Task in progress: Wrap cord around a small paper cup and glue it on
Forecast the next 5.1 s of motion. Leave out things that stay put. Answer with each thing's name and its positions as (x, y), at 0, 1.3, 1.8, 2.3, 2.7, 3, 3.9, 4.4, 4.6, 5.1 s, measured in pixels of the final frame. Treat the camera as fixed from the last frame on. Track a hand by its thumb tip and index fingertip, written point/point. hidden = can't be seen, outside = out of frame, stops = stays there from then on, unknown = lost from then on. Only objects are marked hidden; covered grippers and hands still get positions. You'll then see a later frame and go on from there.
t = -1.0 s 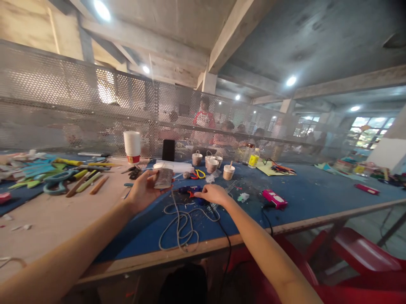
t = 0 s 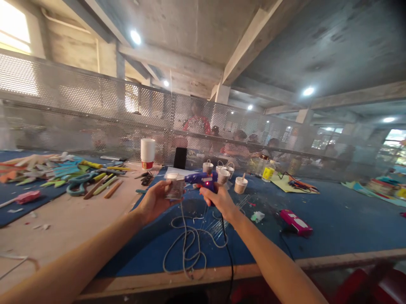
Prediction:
blue hot glue gun: (202, 181) (202, 190) (202, 191) (203, 190) (203, 190) (204, 190) (205, 189) (205, 189) (206, 189) (214, 182)
right hand: (202, 188)/(199, 188) (196, 199)/(197, 198) (197, 198)/(199, 198) (198, 198)/(200, 197) (198, 197)/(201, 199) (198, 197)/(201, 199) (199, 197)/(202, 197) (200, 197)/(203, 197) (200, 196)/(203, 198) (211, 186)/(211, 190)

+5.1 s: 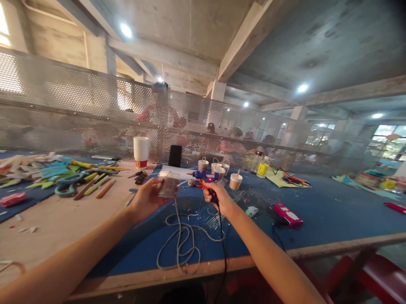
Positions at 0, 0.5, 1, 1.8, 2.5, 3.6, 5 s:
small cord-wrapped paper cup: (168, 186) (170, 187) (177, 192) stops
blue hot glue gun: (206, 179) (203, 195) (199, 199) stops
left hand: (165, 182)/(175, 179) (168, 184)/(175, 181) (175, 188)/(183, 187) stops
right hand: (204, 183)/(205, 187) (200, 197)/(214, 201) (201, 182)/(196, 179) (192, 186)/(191, 190) (188, 193)/(189, 198) (189, 191)/(191, 195) (190, 191)/(190, 194)

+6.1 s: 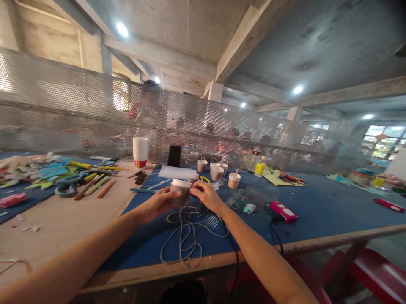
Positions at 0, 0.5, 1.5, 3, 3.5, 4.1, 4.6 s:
small cord-wrapped paper cup: (180, 193) (178, 192) (178, 193) (175, 185) (175, 186) stops
blue hot glue gun: hidden hidden (200, 195) (209, 179) (204, 174) (200, 182) (199, 185)
left hand: (183, 193)/(189, 189) (181, 191)/(187, 188) (177, 189)/(186, 189) (175, 187)/(177, 172) (176, 187)/(182, 178) (176, 188)/(182, 180) (178, 189)/(184, 182)
right hand: (191, 189)/(191, 194) (189, 189)/(190, 190) (196, 181)/(195, 183) (211, 179)/(215, 188) (203, 182)/(202, 184) (197, 189)/(199, 192) (195, 192)/(195, 190)

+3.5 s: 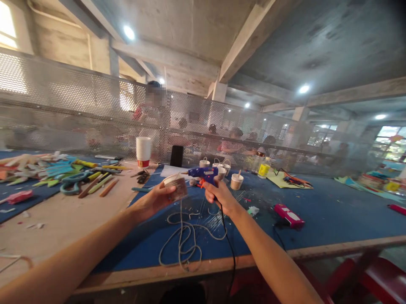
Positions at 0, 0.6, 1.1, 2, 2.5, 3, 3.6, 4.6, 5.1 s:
blue hot glue gun: (205, 175) (202, 182) (200, 186) (200, 186) (201, 186) (202, 185) (202, 184) (203, 184) (211, 177)
right hand: (204, 183)/(203, 185) (198, 190)/(200, 193) (196, 193)/(196, 191) (196, 193)/(197, 187) (197, 192)/(198, 188) (197, 192)/(197, 188) (199, 191)/(199, 186) (200, 189)/(202, 185) (207, 179)/(208, 183)

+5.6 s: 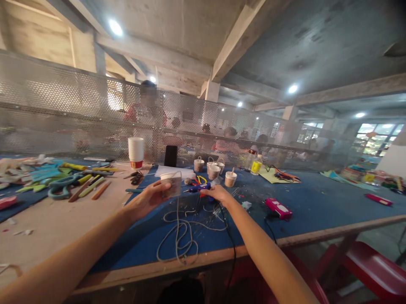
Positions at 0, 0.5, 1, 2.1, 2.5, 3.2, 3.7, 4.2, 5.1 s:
small cord-wrapped paper cup: (171, 185) (175, 189) stops
left hand: (172, 186)/(177, 180) (174, 187)/(181, 182) (174, 190)/(182, 183) (173, 187)/(180, 184) (172, 188)/(182, 184) stops
right hand: (200, 191)/(209, 196) (197, 183)/(195, 181) (188, 180)/(188, 180) (190, 183)/(191, 185) (189, 184)/(190, 186) (188, 185)/(190, 187) stops

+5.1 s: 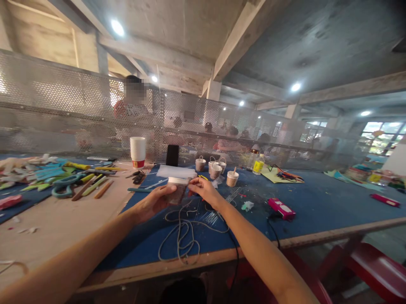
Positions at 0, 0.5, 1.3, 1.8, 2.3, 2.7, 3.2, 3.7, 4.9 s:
small cord-wrapped paper cup: (177, 191) (178, 193) (177, 191) (161, 174) (172, 182) (175, 184) (172, 185) stops
blue hot glue gun: (201, 196) (201, 196) (201, 196) (198, 196) (202, 195) (208, 183) (196, 169) (189, 177) (191, 180)
left hand: (177, 188)/(185, 186) (178, 188)/(185, 190) (174, 187)/(185, 185) (157, 174)/(165, 163) (169, 183)/(178, 175) (172, 183)/(180, 178) (170, 184)/(178, 180) stops
right hand: (187, 186)/(189, 186) (193, 179)/(193, 179) (207, 178)/(202, 175) (205, 195)/(211, 196) (206, 196)/(213, 200) (209, 186)/(215, 194) (200, 177)/(199, 180) (190, 187)/(191, 191) (191, 190)/(192, 186)

